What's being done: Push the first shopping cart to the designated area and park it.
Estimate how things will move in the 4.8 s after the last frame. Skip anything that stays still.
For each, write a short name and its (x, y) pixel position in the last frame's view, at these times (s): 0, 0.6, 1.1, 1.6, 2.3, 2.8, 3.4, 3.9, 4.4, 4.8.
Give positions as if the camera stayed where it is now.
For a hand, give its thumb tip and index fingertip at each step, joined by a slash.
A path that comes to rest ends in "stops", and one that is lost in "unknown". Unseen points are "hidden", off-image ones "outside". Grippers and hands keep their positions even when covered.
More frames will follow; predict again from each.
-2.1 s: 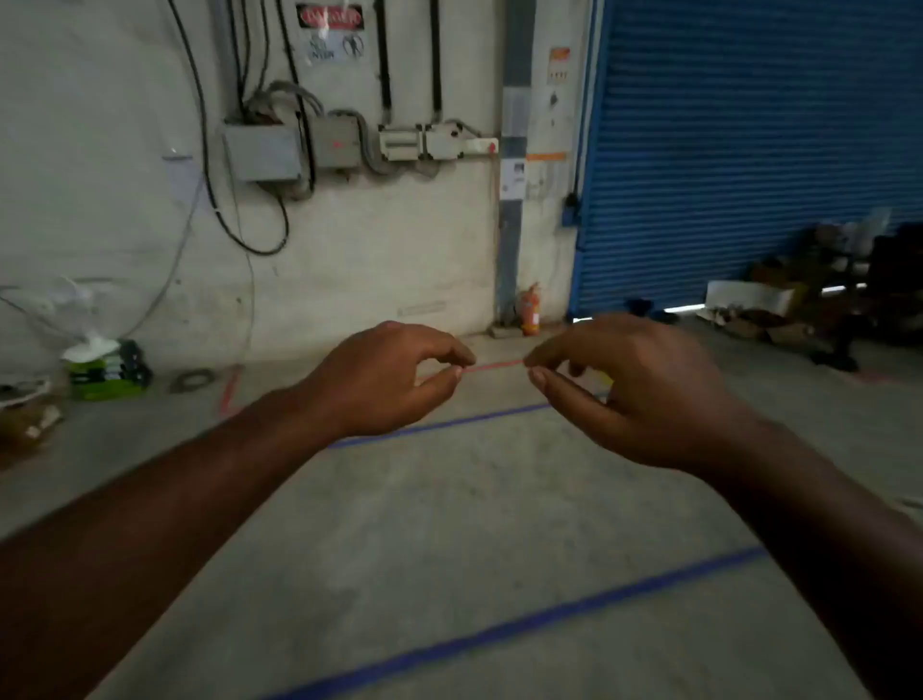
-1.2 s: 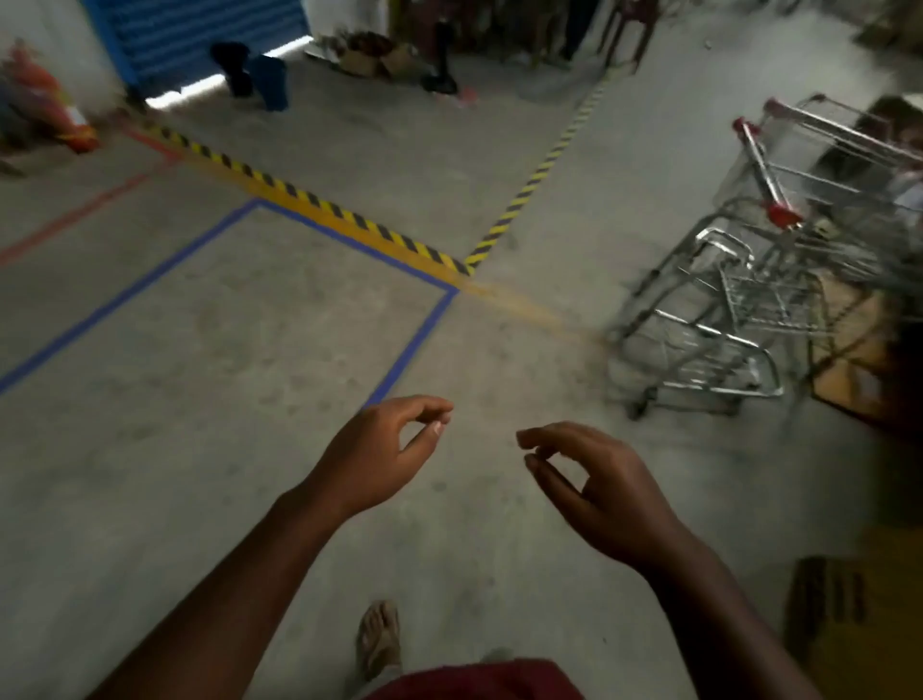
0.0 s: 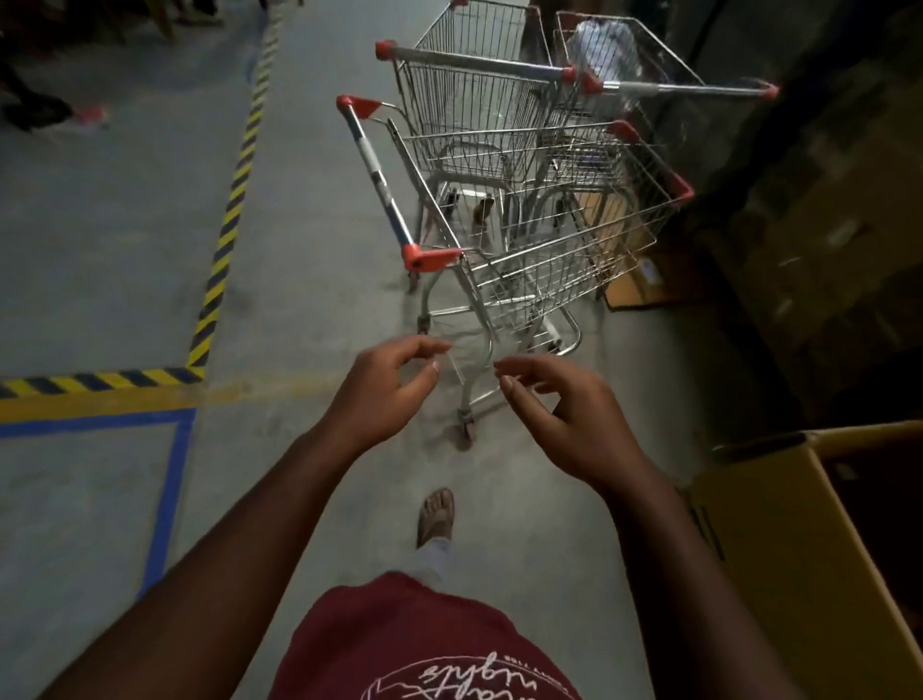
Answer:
metal shopping cart with white handle label: (519, 231) (511, 228) (521, 257) (542, 288) (496, 360) (370, 453) (82, 661) outside outside outside
left hand: (435, 364)/(447, 347) (436, 271)/(428, 266) (547, 365)/(558, 335) (496, 346)/(472, 326) (439, 605)/(427, 576) outside outside outside outside outside
right hand: (510, 382)/(500, 365) (499, 245)/(494, 246) (566, 311)/(546, 305) (600, 383)/(600, 379) (619, 578)/(633, 596) outside outside outside outside outside

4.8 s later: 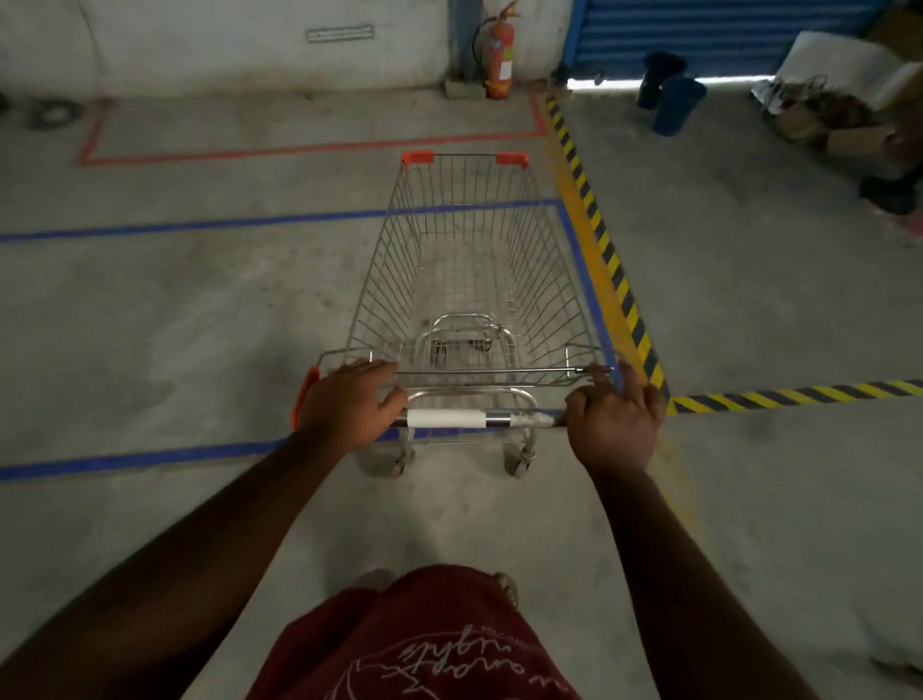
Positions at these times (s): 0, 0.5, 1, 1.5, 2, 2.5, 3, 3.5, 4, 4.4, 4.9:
metal shopping cart with white handle label: (464, 292) (506, 224) (531, 170) (554, 163) (566, 172) (577, 180) (580, 183) (584, 188) stops
left hand: (400, 390)/(395, 363) (467, 301)/(452, 285) (524, 238)/(501, 224) (532, 221)/(507, 212) (544, 239)/(517, 226) (552, 261)/(528, 244) (548, 258)/(533, 252) (556, 274)/(539, 260) stops
right hand: (587, 395)/(583, 409) (626, 309)/(622, 327) (644, 233)/(650, 227) (650, 224)/(652, 223) (668, 238)/(670, 234) (686, 255)/(684, 249) (691, 258)/(688, 254) (702, 267)/(698, 260) (700, 270)/(692, 270) (701, 270)/(694, 278) (700, 269)/(691, 281)

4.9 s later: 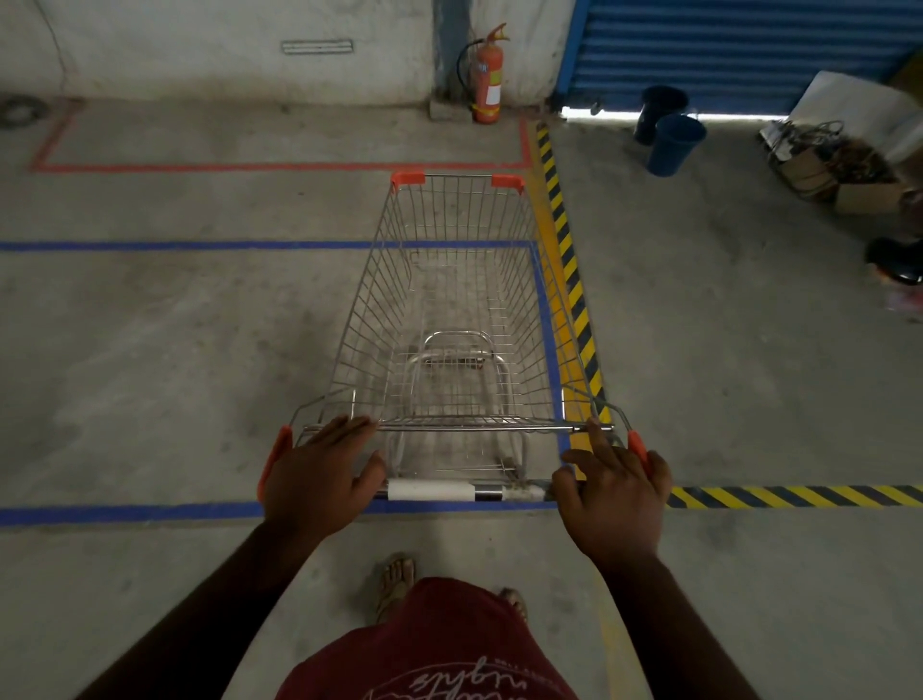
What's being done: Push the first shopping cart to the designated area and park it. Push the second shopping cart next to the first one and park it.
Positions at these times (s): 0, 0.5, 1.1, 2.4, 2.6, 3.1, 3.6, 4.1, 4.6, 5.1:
metal shopping cart with white handle label: (454, 320) (454, 322) (458, 333) (445, 369) stops
left hand: (375, 458)/(370, 420) (375, 462)/(372, 430) (376, 461)/(372, 425) outside outside outside outside unknown
right hand: (568, 466)/(568, 466) (568, 470)/(567, 476) (571, 467)/(565, 473) outside outside unknown

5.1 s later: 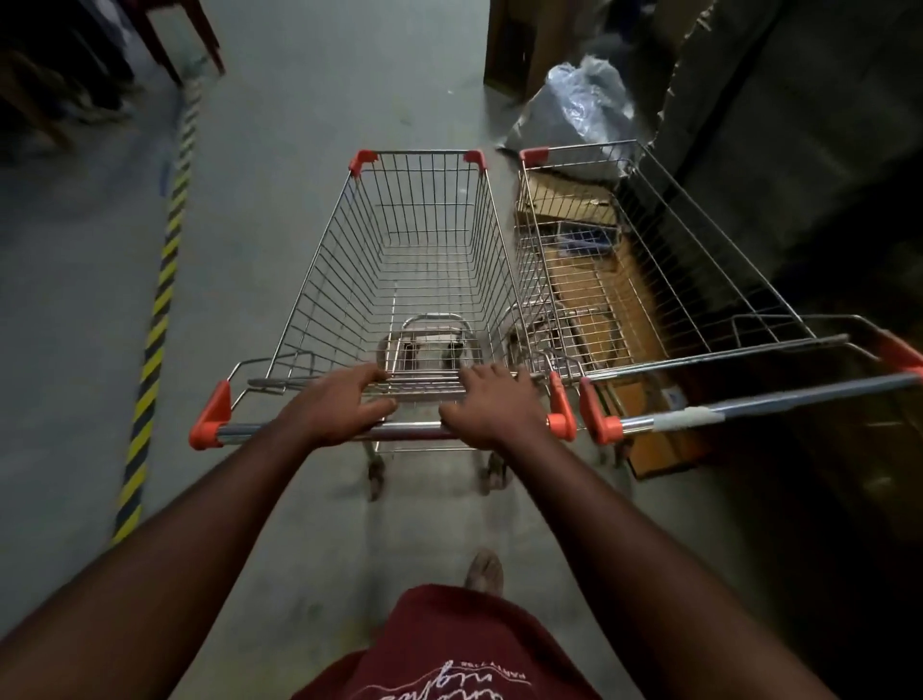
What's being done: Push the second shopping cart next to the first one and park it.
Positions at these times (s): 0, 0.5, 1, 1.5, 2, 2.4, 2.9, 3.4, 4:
metal shopping cart with plain chrome handle: (421, 296) (386, 340) (354, 398) (336, 487) (326, 604) outside outside outside outside
left hand: (398, 402)/(389, 374) (369, 489)/(349, 443) (347, 627)/(325, 575) outside outside outside outside outside unknown
right hand: (444, 405)/(463, 371) (424, 484)/(440, 447) (411, 615)/(426, 562) outside/(491, 676) outside outside outside outside outside

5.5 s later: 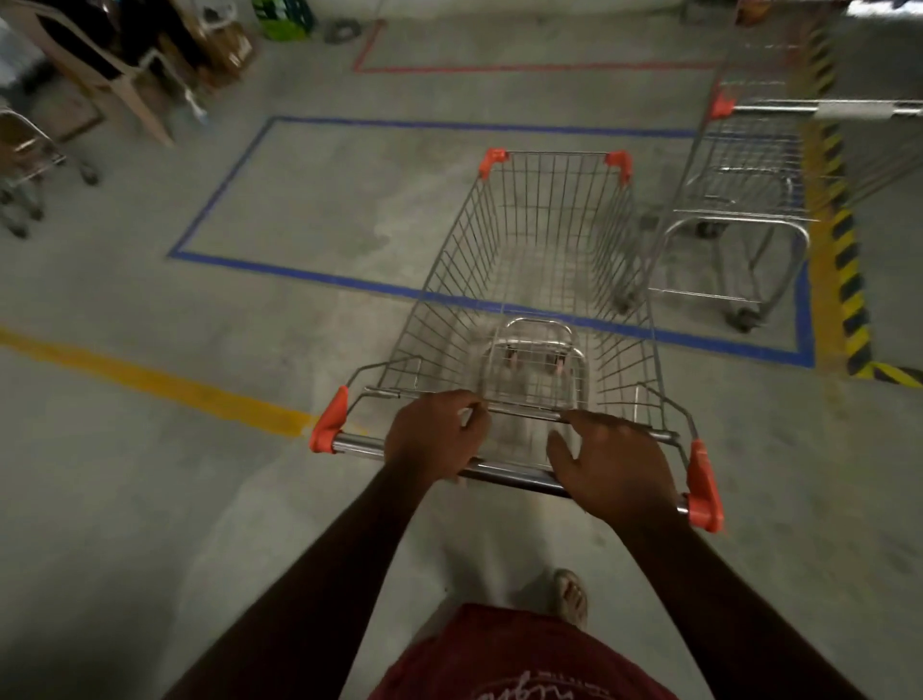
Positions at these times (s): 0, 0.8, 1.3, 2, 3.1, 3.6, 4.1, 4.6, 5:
metal shopping cart with white handle label: (764, 166) (764, 166) (764, 166) (764, 166) (764, 166) (789, 127) (783, 124) (778, 120) (773, 117)
metal shopping cart with plain chrome handle: (537, 306) (476, 129) (522, 70) (558, 4) outside outside outside stops
left hand: (487, 406)/(482, 399) (481, 232)/(477, 243) (491, 147)/(488, 163) (526, 75)/(520, 92) (690, 70)/(693, 65) (698, 87)/(695, 77) (707, 75)/(693, 89) (713, 106)/(694, 101) (718, 90)/(693, 96)
right hand: (550, 435)/(563, 419) (520, 222)/(535, 232) (537, 138)/(548, 153) (569, 73)/(574, 90) (745, 33)/(752, 35) (718, 109)/(731, 107) (721, 105)/(734, 105) (727, 97)/(736, 101) (729, 96)/(739, 96)

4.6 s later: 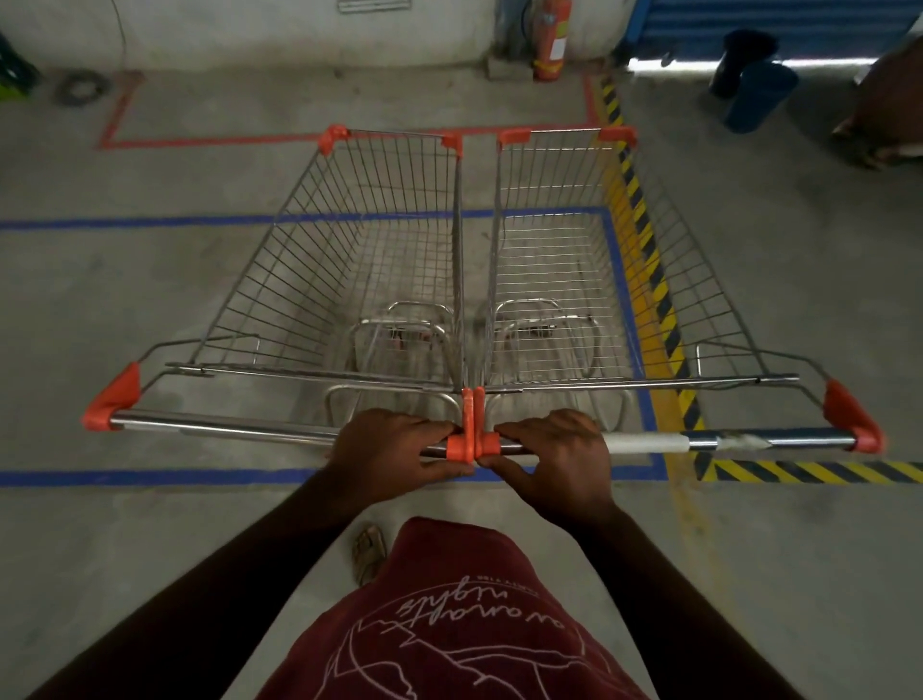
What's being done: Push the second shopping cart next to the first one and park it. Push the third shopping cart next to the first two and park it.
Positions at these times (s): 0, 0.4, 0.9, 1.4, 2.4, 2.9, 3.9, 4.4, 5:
metal shopping cart with white handle label: (580, 286) (578, 282) (595, 294) (565, 326) (565, 326) hidden hidden hidden hidden
metal shopping cart with plain chrome handle: (368, 286) (374, 278) (388, 292) (359, 319) hidden hidden hidden hidden hidden
left hand: (470, 467)/(450, 432) (472, 446)/(447, 421) (468, 432)/(456, 378) (569, 534)/(595, 504) outside unknown
right hand: (486, 453)/(504, 431) (490, 444)/(506, 423) (518, 418)/(520, 403) (628, 555)/(620, 536) outside unknown

